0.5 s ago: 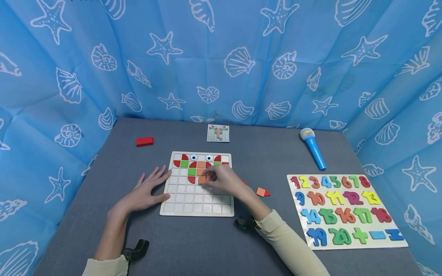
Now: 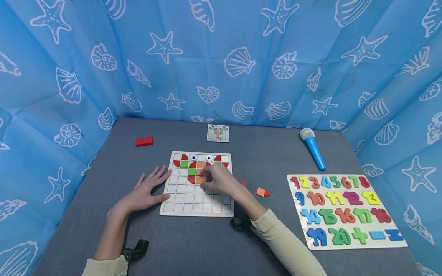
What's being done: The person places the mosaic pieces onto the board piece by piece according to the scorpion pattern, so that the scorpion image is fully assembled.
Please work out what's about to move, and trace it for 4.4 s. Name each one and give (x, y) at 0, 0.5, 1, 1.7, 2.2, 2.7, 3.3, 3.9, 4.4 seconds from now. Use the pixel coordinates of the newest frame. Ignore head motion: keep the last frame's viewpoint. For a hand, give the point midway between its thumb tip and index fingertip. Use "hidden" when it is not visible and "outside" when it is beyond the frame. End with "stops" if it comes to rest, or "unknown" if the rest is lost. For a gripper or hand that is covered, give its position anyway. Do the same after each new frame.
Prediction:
orange square tile: (261, 192) hidden hidden (259, 189) (240, 188) (220, 188) (203, 187) (198, 188) (198, 189)
right hand: (205, 182) (221, 186) (255, 188) (261, 189) (246, 187) (227, 188) (207, 189) (205, 188) (202, 191)

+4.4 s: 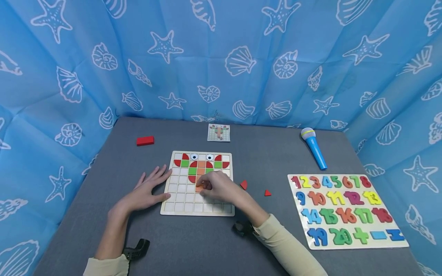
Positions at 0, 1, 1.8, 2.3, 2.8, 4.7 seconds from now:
red quarter-circle tile: (244, 185) (243, 184) (244, 184) (221, 190) (202, 195) (199, 197)
right hand: (203, 190) (244, 184) (245, 186) (224, 191) (207, 199) (243, 198)

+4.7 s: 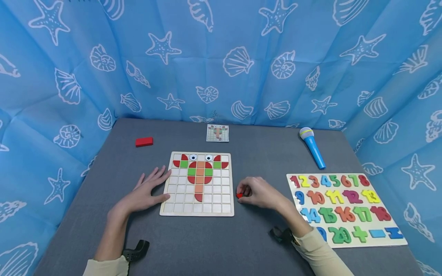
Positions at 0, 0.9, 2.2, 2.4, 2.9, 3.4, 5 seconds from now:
red triangle tile: (240, 195) (220, 193) (207, 200) stops
red triangle tile: (266, 193) (266, 193) (266, 193) (266, 193) (267, 192) (267, 191) (223, 202)
right hand: (242, 198) (225, 194) (212, 198) (220, 197) (255, 194) (268, 193) (226, 204)

